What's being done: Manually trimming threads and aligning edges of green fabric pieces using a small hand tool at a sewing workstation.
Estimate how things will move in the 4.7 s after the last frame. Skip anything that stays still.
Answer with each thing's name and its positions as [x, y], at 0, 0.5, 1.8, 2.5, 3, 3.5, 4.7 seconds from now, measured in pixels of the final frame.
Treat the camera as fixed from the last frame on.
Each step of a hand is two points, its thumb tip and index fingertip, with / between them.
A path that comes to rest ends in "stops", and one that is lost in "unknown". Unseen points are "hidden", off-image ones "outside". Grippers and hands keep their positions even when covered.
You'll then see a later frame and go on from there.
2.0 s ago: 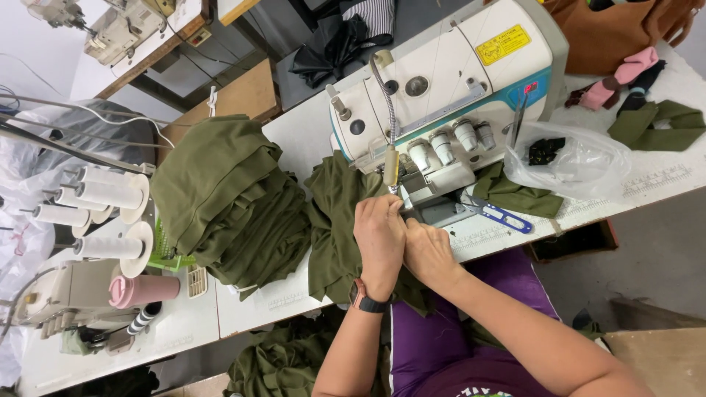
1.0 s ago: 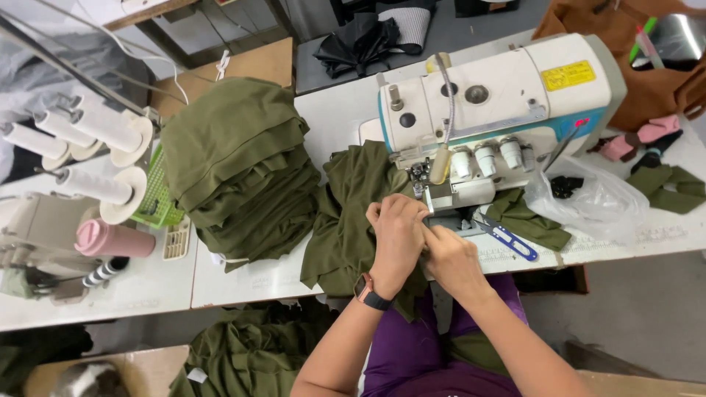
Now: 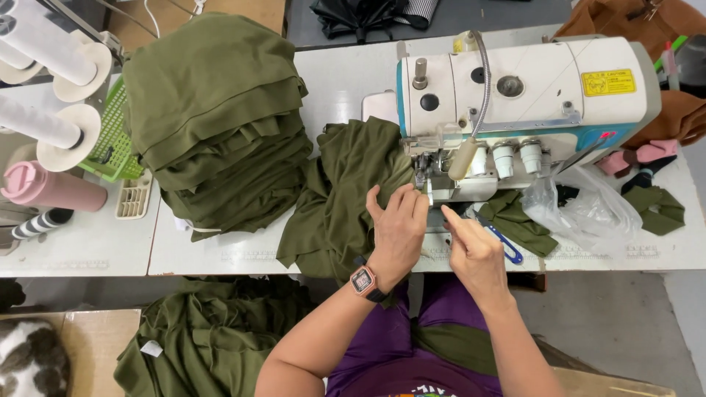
olive green garment: [342, 198] [342, 202] [332, 217] [355, 245] [353, 223] outside [422, 355]
blue thread snips: [501, 243] [484, 230] [408, 183] [461, 223] [499, 251] stops
left hand: [413, 200]/[421, 201] [411, 199]/[421, 194] [376, 193]/[381, 200] [349, 219]/[341, 203] [348, 265]/[353, 251] outside [409, 321]/[408, 305]
right hand: [456, 224]/[442, 208] [500, 246]/[494, 230] [413, 196]/[416, 182] [467, 249]/[486, 228] [363, 269]/[384, 239] [607, 322]/[617, 316] [424, 309]/[415, 297]

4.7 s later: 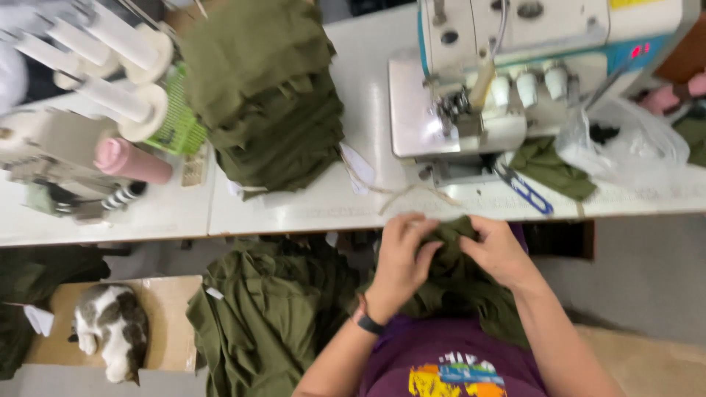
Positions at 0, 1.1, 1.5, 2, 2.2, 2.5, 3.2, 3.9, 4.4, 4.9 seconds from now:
olive green garment: [452, 276] [455, 215] [436, 244] [428, 263] [416, 250] [421, 218] [461, 234] [439, 232] [423, 240] [438, 247]
left hand: [437, 240]/[435, 223] [447, 237]/[447, 242] [435, 221]/[432, 223] [427, 204]/[431, 202] [413, 187]/[421, 186] [399, 150]/[407, 152] [483, 178]/[490, 176] [439, 181]/[436, 179] [411, 179]/[407, 177] [412, 176]/[411, 176]
right hand: [454, 241]/[445, 231] [464, 186]/[464, 200] [441, 204]/[431, 201] [449, 210]/[446, 207] [426, 230]/[431, 228] [458, 245]/[454, 215] [479, 210]/[479, 201] [461, 221]/[476, 222] [455, 216]/[468, 214] [457, 217]/[459, 218]

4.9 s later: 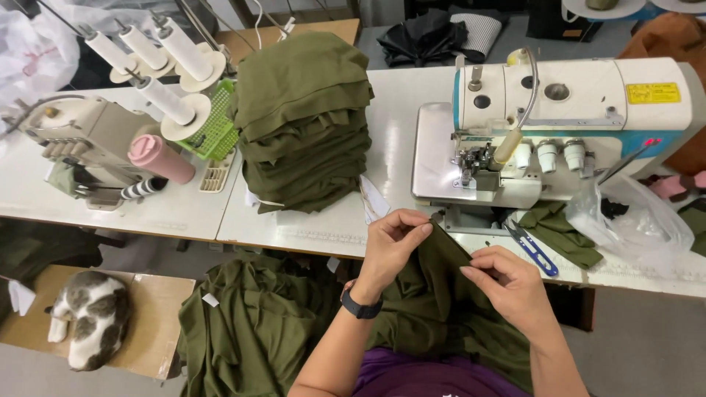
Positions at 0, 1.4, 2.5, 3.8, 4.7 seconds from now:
olive green garment: [443, 300] [443, 272] [446, 267] [421, 254] [425, 261]
left hand: [428, 227]/[427, 226] [454, 174]/[450, 175] [461, 179]/[459, 175] [397, 162]/[395, 162] [373, 169]/[373, 163]
right hand: [465, 272]/[467, 274] [469, 223]/[463, 226] [467, 228]/[463, 225] [467, 222]/[463, 221] [567, 211]/[568, 206]

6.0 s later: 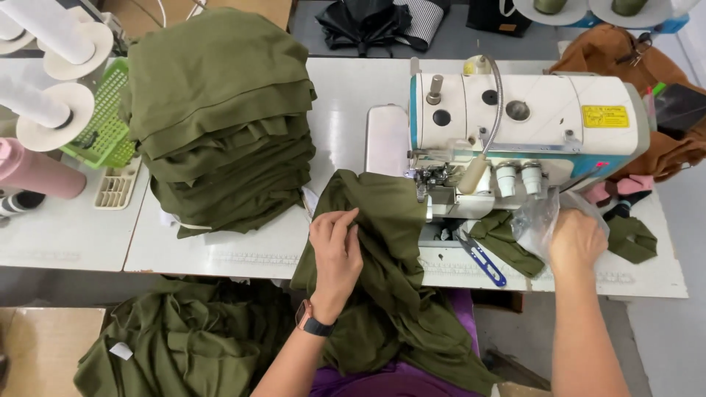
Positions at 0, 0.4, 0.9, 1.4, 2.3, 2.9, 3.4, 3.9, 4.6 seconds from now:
olive green garment: [381, 270] [391, 280] [394, 281] [415, 290] [379, 270] [379, 270] [379, 270] [372, 266] [398, 279]
small black label: hidden hidden hidden [573, 219] [450, 256] [435, 254] [432, 253] [423, 247] hidden
left hand: [351, 227]/[357, 211] [377, 232]/[390, 217] [392, 240]/[403, 222] [423, 250]/[436, 239] [446, 252]/[448, 257] [425, 246]/[431, 248] [426, 250]/[424, 242] [426, 242]/[422, 234] [406, 220]/[410, 223]
right hand: [561, 222]/[557, 236] [555, 225]/[551, 238] [557, 220]/[552, 211] [577, 220]/[571, 217] [459, 256]/[454, 257] [450, 254]/[438, 256] [441, 255]/[435, 254] [421, 253]/[419, 256] [436, 244]/[432, 244]

